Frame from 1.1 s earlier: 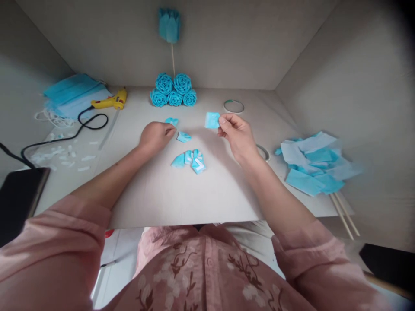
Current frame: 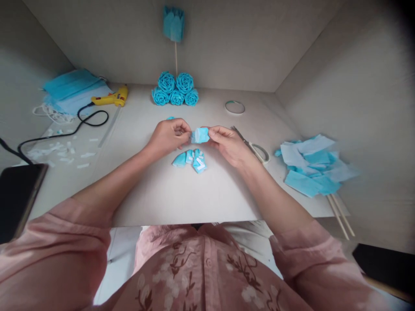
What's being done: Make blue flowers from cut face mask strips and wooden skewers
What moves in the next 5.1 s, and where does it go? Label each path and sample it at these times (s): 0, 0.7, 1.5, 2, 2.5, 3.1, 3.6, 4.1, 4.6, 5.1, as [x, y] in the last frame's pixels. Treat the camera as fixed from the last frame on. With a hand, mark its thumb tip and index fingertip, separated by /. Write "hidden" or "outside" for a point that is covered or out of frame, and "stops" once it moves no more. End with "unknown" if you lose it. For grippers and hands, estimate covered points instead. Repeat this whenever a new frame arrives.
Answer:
folded blue mask petal (base of petal strip): [203, 134] [202, 133] [200, 136] [200, 135] [200, 137] [200, 141] [212, 127] [211, 128] [202, 138] [213, 124]
folded blue mask petal: [195, 137] [200, 141] [196, 126] [197, 126] [196, 128] [197, 132] [214, 118] [214, 117] [202, 128] [216, 115]
folded blue mask petal: [171, 118] [171, 118] [171, 118] [171, 118] [171, 118] [171, 118] [171, 118] [176, 122] [200, 149] [210, 136]
left hand: [189, 136]/[189, 136] [198, 141]/[196, 145] [198, 130]/[193, 138] [199, 132]/[193, 141] [199, 135]/[192, 142] [200, 140]/[194, 145] [158, 119]/[160, 121] [168, 123]/[168, 124] [189, 140]/[191, 141] [202, 131]/[202, 139]
right hand: [208, 132]/[206, 133] [210, 130]/[210, 133] [204, 134]/[207, 135] [205, 133]/[208, 135] [204, 131]/[207, 136] [201, 135]/[206, 140] [216, 123]/[217, 130] [216, 123]/[217, 129] [206, 131]/[207, 135] [216, 121]/[217, 126]

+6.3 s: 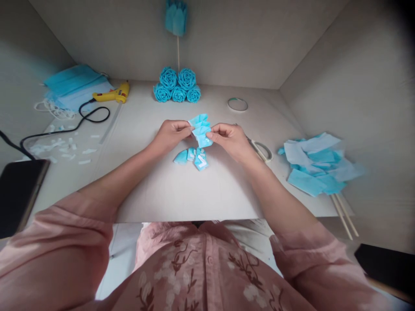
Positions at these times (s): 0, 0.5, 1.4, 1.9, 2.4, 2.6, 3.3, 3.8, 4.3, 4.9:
folded blue mask petal (base of petal strip): [204, 140] [205, 140] [205, 139] [204, 139] [207, 147] [208, 147] [207, 150] [208, 155] stops
folded blue mask petal: [202, 130] [203, 130] [203, 129] [202, 130] [206, 139] [207, 137] [206, 141] [208, 145] stops
folded blue mask petal: [199, 121] [201, 121] [199, 120] [198, 122] [203, 128] [206, 127] [205, 131] [205, 135] stops
left hand: [196, 129]/[192, 136] [201, 129]/[195, 137] [198, 126]/[195, 136] [202, 129]/[194, 136] [205, 137]/[195, 142] [207, 133]/[198, 144] [205, 138]/[195, 144] [207, 142]/[198, 149] [205, 142]/[196, 148] [203, 143]/[197, 149]
right hand: [205, 134]/[208, 137] [204, 134]/[209, 136] [207, 133]/[210, 136] [203, 133]/[209, 137] [203, 134]/[201, 119] [205, 133]/[203, 118] [207, 129]/[204, 116] [208, 127]/[204, 115] [215, 119]/[207, 112] [206, 129]/[205, 112]

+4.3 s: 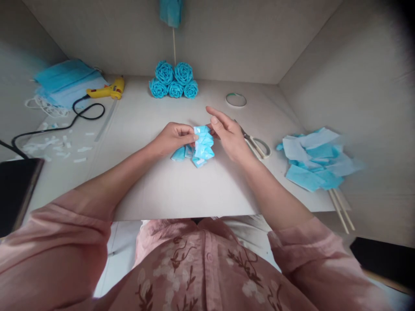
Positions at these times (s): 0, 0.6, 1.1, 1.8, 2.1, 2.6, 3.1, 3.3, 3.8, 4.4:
folded blue mask petal (base of petal strip): [205, 153] [204, 152] [204, 146] [205, 144] [201, 136] [202, 135] [201, 130] [199, 126] [199, 133] [198, 130]
folded blue mask petal: [205, 142] [204, 142] [203, 137] [203, 134] [198, 125] [200, 123] [196, 119] [195, 115] [198, 121] [195, 119]
folded blue mask petal: [202, 131] [201, 132] [200, 126] [201, 123] [194, 114] [196, 112] [190, 109] [188, 106] [194, 110] [191, 108]
left hand: [203, 139]/[194, 145] [201, 140]/[194, 145] [202, 134]/[192, 140] [200, 132]/[191, 138] [196, 125]/[188, 132] [201, 131]/[190, 138] [196, 126]/[187, 133] [194, 124]/[185, 131] [199, 127]/[189, 136] [194, 126]/[185, 132]
right hand: [212, 115]/[205, 108] [203, 125]/[203, 107] [206, 122]/[206, 104] [203, 124]/[206, 104] [202, 125]/[206, 104] [200, 126]/[206, 101] [215, 116]/[209, 100] [212, 117]/[208, 102] [202, 128]/[203, 109] [206, 123]/[204, 109]

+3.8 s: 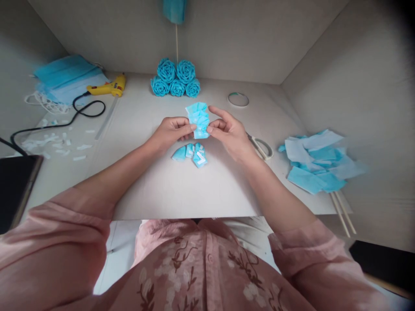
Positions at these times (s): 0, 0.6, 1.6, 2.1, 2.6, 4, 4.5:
left hand: [201, 127]/[190, 136] [195, 126]/[187, 132] [201, 131]/[189, 137] [202, 129]/[190, 139] [205, 136]/[201, 134] [205, 129]/[195, 134] [205, 133]/[193, 139]
right hand: [204, 128]/[206, 108] [208, 122]/[206, 108] [202, 133]/[204, 108] [199, 133]/[203, 109] [197, 136]/[202, 108] [203, 129]/[201, 109] [199, 134]/[200, 113]

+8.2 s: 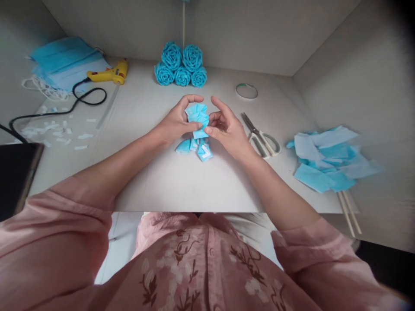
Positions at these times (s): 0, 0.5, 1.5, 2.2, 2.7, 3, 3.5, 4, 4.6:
folded blue mask petal (base of petal strip): [200, 132] [201, 127] [200, 121] [194, 116] [194, 118] [199, 124] stops
folded blue mask petal: [200, 120] [197, 115] [199, 112] [197, 110] [197, 111] [200, 117] stops
left hand: [202, 126]/[201, 103] [200, 121]/[196, 94] [185, 104]/[180, 80] [180, 113]/[186, 105] [179, 119]/[189, 121] [184, 126]/[194, 128] [185, 126]/[194, 128] [183, 124]/[191, 129] [184, 124]/[194, 126]
right hand: [203, 128]/[208, 98] [213, 118]/[210, 102] [206, 119]/[208, 107] [222, 114]/[214, 108] [210, 108]/[201, 103] [214, 105]/[204, 93] [212, 121]/[203, 120] [216, 121]/[205, 116] [216, 121]/[206, 124]

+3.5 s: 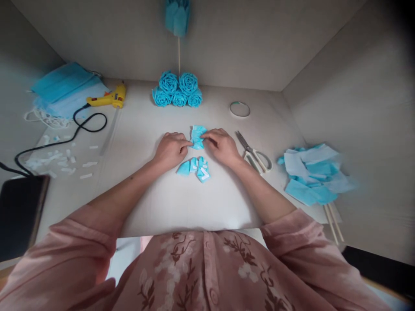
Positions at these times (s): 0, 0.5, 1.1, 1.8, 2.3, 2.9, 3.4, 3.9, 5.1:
folded blue mask petal: [198, 130] [198, 129] [198, 129] [189, 129] [189, 130] [190, 129] stops
left hand: [183, 146]/[192, 146] [182, 145]/[189, 148] [182, 144]/[192, 144] [186, 145]/[187, 145] [188, 145]/[190, 144] [190, 141]/[188, 146] stops
right hand: [208, 140]/[200, 139] [213, 140]/[202, 136] [213, 141]/[203, 144] [201, 148]/[196, 138] stops

